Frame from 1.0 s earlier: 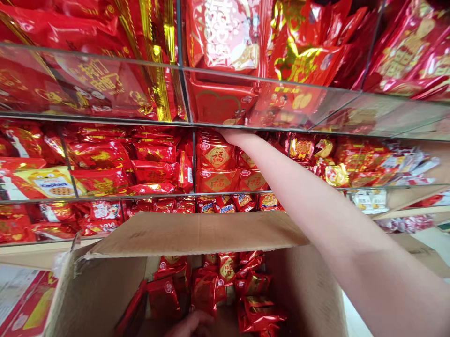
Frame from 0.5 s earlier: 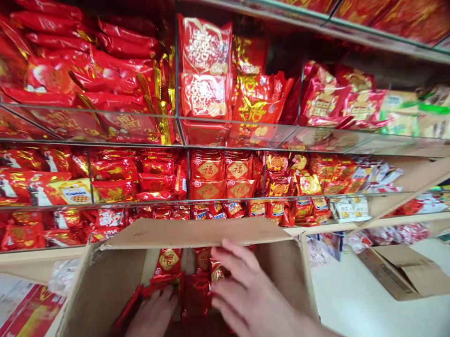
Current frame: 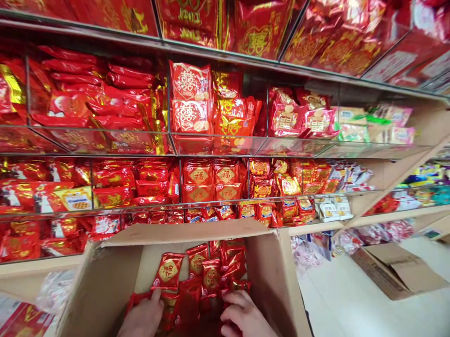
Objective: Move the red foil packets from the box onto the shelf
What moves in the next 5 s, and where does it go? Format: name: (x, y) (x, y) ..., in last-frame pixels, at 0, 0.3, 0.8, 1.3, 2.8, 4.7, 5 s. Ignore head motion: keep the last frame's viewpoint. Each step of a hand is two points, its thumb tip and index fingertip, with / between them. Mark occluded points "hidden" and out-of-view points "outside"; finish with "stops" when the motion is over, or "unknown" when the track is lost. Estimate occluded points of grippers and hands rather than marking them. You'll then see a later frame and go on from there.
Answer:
red foil packet with gold emblem: hidden hidden (214, 272) (210, 279) (219, 189) hidden hidden
left hand: (145, 315)/(161, 308) (150, 308)/(167, 297) (201, 252)/(204, 264) (195, 257)/(193, 278) unknown
right hand: (225, 331)/(217, 325) outside/(211, 317) (231, 251)/(228, 263) (229, 256)/(228, 275) (236, 194)/(228, 184) (212, 298)/(203, 296) (235, 302)/(226, 301)

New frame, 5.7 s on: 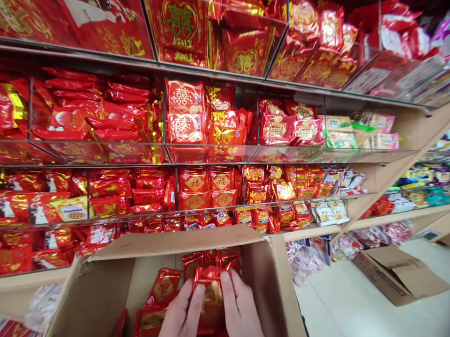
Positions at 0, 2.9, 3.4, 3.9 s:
red foil packet with gold emblem: (210, 299) (199, 178) (198, 250) (193, 258)
right hand: (226, 276)/(216, 278) (207, 181)/(211, 176) (216, 228)/(213, 237) (217, 232)/(215, 245)

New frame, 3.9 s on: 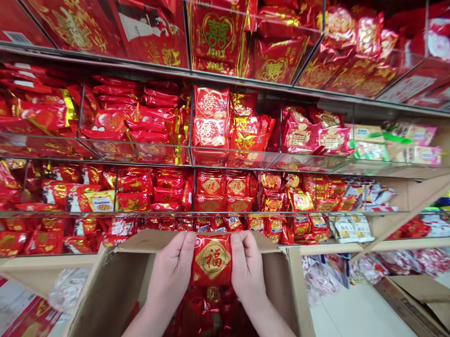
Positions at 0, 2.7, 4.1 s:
red foil packet with gold emblem: (212, 259) (221, 178) (203, 255)
left hand: (194, 234)/(190, 256) (208, 290)/(210, 286) (181, 240)/(200, 240)
right hand: (236, 236)/(233, 249) (228, 175)/(235, 173) (225, 284)/(220, 269)

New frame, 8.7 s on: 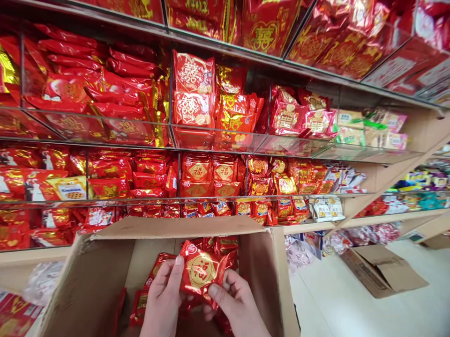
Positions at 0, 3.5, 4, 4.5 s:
right hand: (210, 286)/(208, 282) (197, 294)/(196, 294) (225, 281)/(216, 277) (225, 262)/(223, 273)

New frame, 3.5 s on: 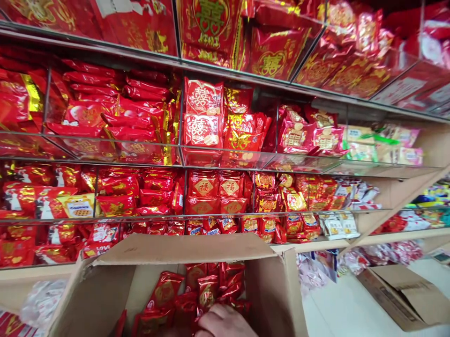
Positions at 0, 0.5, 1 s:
right hand: (204, 326)/(203, 325) (234, 309)/(223, 303) (235, 290)/(233, 302)

